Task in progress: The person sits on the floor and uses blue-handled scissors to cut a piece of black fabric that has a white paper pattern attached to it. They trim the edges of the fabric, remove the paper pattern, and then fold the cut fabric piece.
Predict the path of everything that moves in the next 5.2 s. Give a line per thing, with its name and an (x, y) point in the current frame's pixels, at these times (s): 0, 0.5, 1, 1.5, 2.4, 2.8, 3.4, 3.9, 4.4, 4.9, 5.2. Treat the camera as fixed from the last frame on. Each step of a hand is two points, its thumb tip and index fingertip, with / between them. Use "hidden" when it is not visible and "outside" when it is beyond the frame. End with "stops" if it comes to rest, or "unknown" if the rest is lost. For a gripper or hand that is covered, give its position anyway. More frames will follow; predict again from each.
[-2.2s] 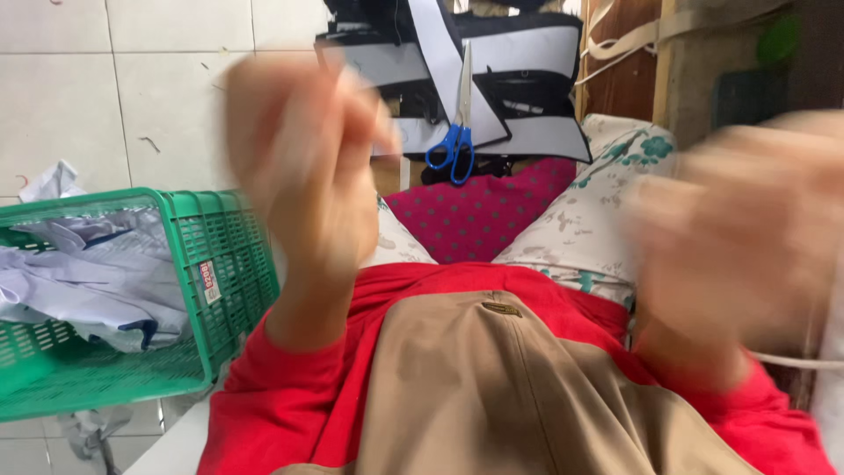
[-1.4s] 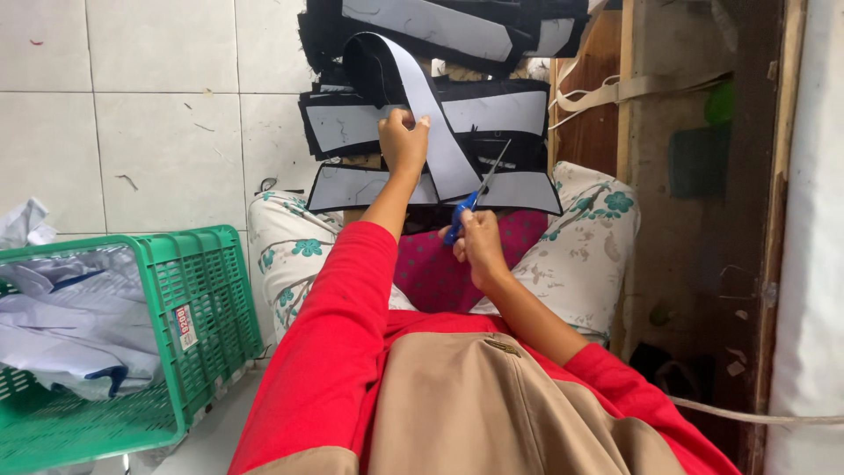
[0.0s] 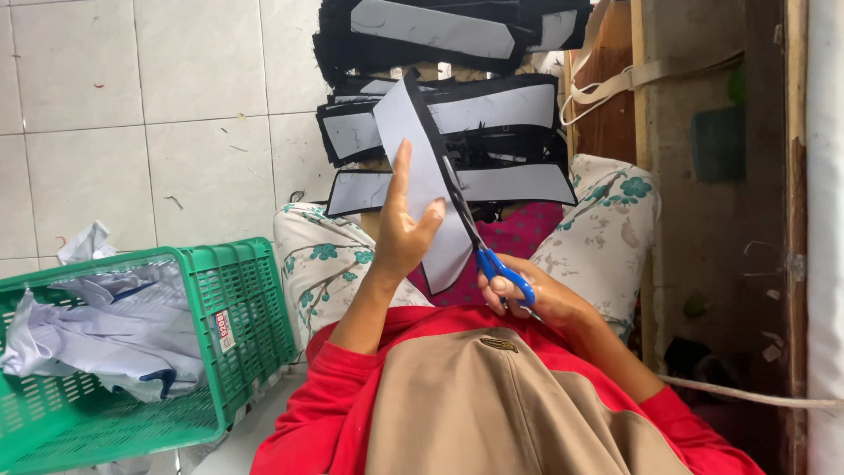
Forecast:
blue-handled scissors: (480, 247) (478, 246) (476, 228) (474, 215) (474, 214) (480, 208) (480, 208) (487, 195) stops
black fabric strip with white pattern: (427, 185) (431, 184) (428, 170) (434, 144) (435, 142) (443, 142) (442, 140) (449, 128) stops
left hand: (442, 211)/(408, 149) (452, 212)/(413, 152) (449, 188)/(406, 125) (453, 178)/(418, 115) (434, 157)/(413, 115) (453, 183)/(422, 105) (452, 178)/(418, 100) (453, 169)/(436, 77) (454, 168)/(429, 76) (443, 145)/(429, 91) (446, 152)/(429, 78)
right hand: (492, 291)/(480, 293) (477, 282)/(480, 290) (472, 267)/(483, 277) (469, 248)/(470, 253) (464, 250)/(476, 265) (472, 239)/(469, 246) (468, 242)/(475, 257) (475, 227)/(476, 236) (470, 229)/(475, 244) (471, 231)/(481, 247) (472, 230)/(481, 246)

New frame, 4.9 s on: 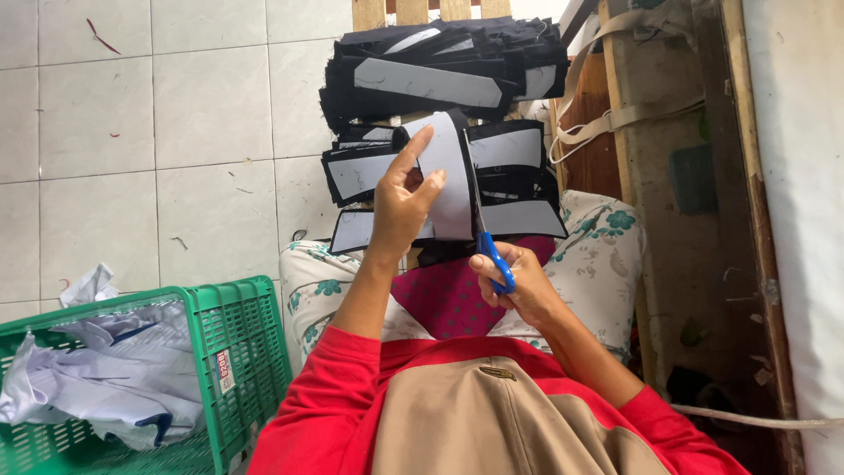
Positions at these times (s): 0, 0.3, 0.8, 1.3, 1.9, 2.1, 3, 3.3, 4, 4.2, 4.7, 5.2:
black fabric strip with white pattern: (446, 174) (446, 171) (451, 176) (449, 177) (452, 188) (451, 194) (456, 195) (457, 195) (455, 193) (454, 193) (459, 203) (457, 206)
left hand: (442, 187)/(428, 140) (446, 194)/(428, 130) (452, 200)/(439, 138) (445, 197)/(433, 134) (455, 209)/(443, 149) (454, 196)/(443, 156) (457, 218)/(442, 152) (459, 217)/(444, 152) (464, 214)/(441, 149) (463, 215)/(439, 149) (471, 232)/(456, 164) (466, 210)/(451, 166)

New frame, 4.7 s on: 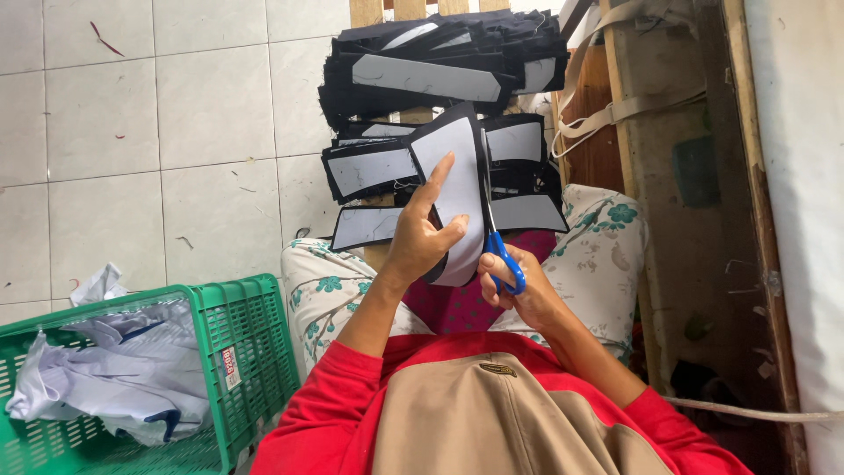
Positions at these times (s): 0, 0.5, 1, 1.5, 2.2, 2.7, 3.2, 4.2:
blue-handled scissors: (493, 235) (491, 238) (494, 234) (499, 229) (503, 224) (559, 163) (546, 157) (483, 252)
black fabric strip with white pattern: (456, 198) (454, 201) (459, 207) (467, 211) (464, 219) (467, 205) (439, 169) (404, 166)
left hand: (469, 227)/(453, 159) (464, 205)/(448, 161) (471, 223)/(449, 158) (477, 235)/(459, 170) (466, 233)/(460, 175) (443, 231)/(450, 230) (449, 204)/(460, 208) (443, 192)/(438, 188)
right hand: (482, 263)/(480, 275) (477, 267)/(483, 281) (480, 260)/(482, 275) (484, 255)/(488, 272) (489, 250)/(494, 269) (507, 188)/(518, 190) (492, 192)/(505, 188) (478, 298)/(472, 289)

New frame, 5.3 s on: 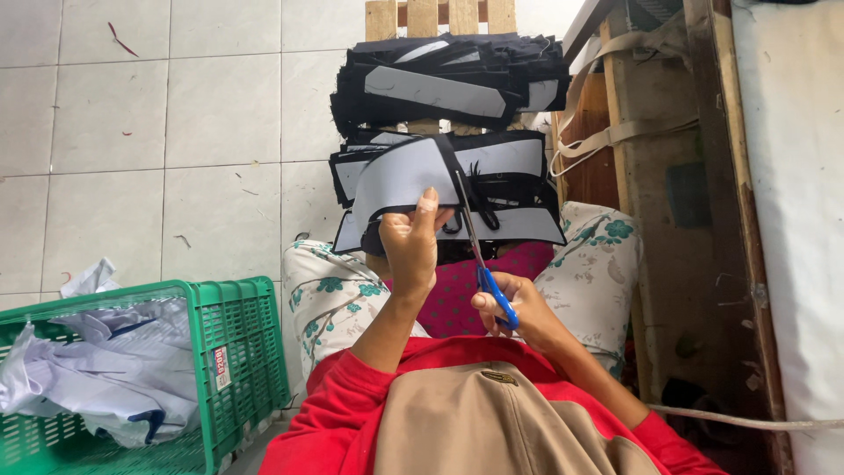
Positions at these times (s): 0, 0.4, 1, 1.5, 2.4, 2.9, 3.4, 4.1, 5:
blue-handled scissors: (481, 268) (485, 265) (487, 262) (491, 258) (534, 221) (543, 241) (538, 203) (520, 209) (499, 193)
black fabric strip with white pattern: (402, 181) (408, 188) (414, 195) (420, 204) (437, 241) (436, 263) (425, 243) (414, 250) (388, 287)
black fabric strip with white pattern: (455, 226) (455, 226) (455, 226) (455, 226) (455, 226) (455, 226) (455, 226) (455, 226) (449, 288)
left hand: (433, 211)/(430, 208) (444, 220)/(440, 217) (449, 226)/(451, 227) (454, 236)/(455, 233) (487, 269)/(481, 256) (360, 255)/(357, 251) (406, 252)/(361, 233) (412, 248)/(394, 248) (412, 306)/(404, 285)
right hand: (470, 305)/(482, 313) (470, 300)/(483, 312) (473, 294)/(486, 308) (477, 288)/(487, 304) (501, 263)/(512, 254) (539, 285)/(550, 273) (528, 244)/(541, 235) (514, 246)/(527, 238) (510, 231)/(514, 218)

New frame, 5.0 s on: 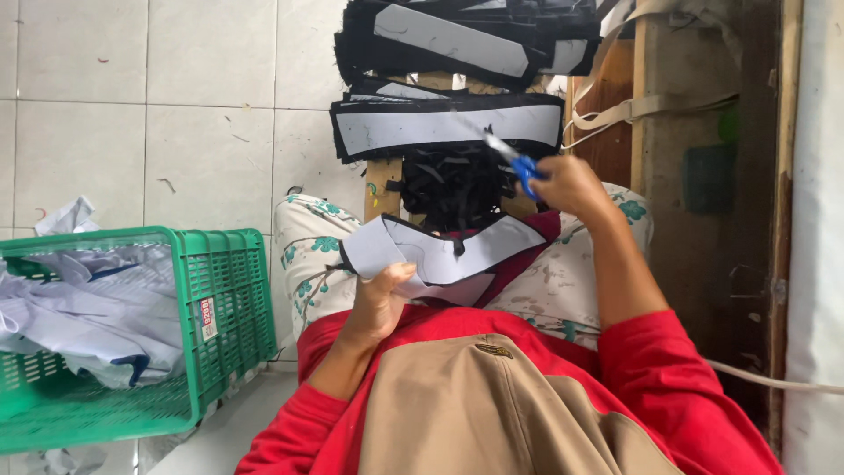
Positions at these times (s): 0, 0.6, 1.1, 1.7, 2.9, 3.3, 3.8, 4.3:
blue-handled scissors: (514, 160) (508, 163) (503, 156) (559, 165) (596, 175) (583, 169) (585, 172) (590, 174)
black fabric strip with white pattern: (389, 251) (363, 250) (347, 274) (334, 150) (432, 105) (447, 111) stops
black fabric strip with white pattern: (455, 257) (429, 241) (408, 238) (393, 200) (470, 91) stops
stack of black fabric with curved white patterns: (448, 128) (448, 156) (448, 176) (476, 174) (476, 174) (455, 176) (455, 189) (457, 217)
stack of black fabric with narrow white patterns: (411, 91) (419, 121) (423, 135) (443, 155) stops
left hand: (413, 272)/(405, 249) (400, 270)/(394, 242) (367, 298)/(375, 246) (350, 178)/(351, 133) (390, 81)/(390, 87) (451, 195)/(445, 158) (458, 199)/(472, 186) (458, 223)/(482, 217)
right hand: (521, 202)/(526, 188) (536, 188)/(545, 199) (525, 178)/(536, 188) (567, 200)/(563, 210) (577, 191)/(576, 202) (565, 188)/(566, 201) (567, 190)/(567, 203) (573, 192)/(572, 203)

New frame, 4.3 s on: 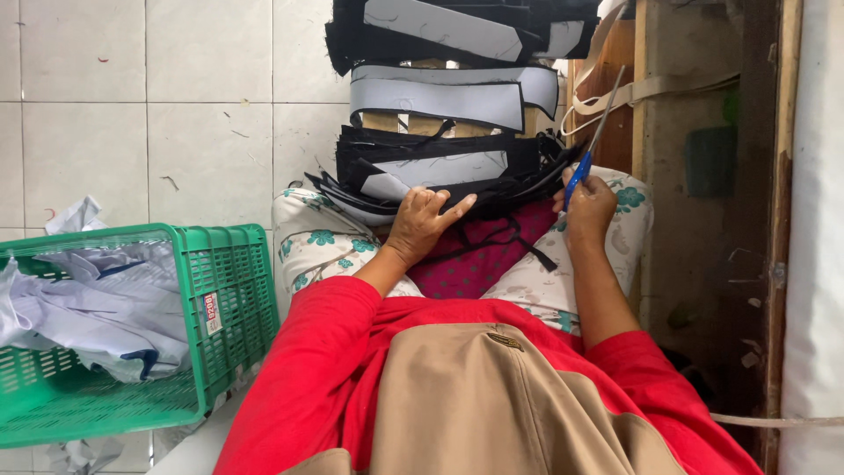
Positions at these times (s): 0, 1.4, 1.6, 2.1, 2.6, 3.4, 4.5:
blue-handled scissors: (585, 158) (594, 188) (594, 189) (591, 187) (588, 186) (590, 184) (601, 174)
stack of black fabric with curved white patterns: (446, 205) (465, 212) (464, 211) (464, 209) (461, 208) (481, 191) (440, 165)
stack of black fabric with narrow white patterns: (433, 166) (443, 160) (444, 156) (443, 161) (437, 120) outside (437, 32)
left hand: (451, 212)/(475, 205) (436, 175)/(447, 165) (461, 170)/(449, 172) (445, 200)/(446, 142) (432, 154)/(450, 123) (459, 79)/(464, 24) (413, 162)/(411, 143)
right hand: (569, 177)/(569, 189) (571, 191)/(566, 201) (572, 191)/(567, 200) (570, 191)/(562, 200) (568, 189)/(559, 200) (564, 195)/(553, 200) (572, 184)/(575, 190)

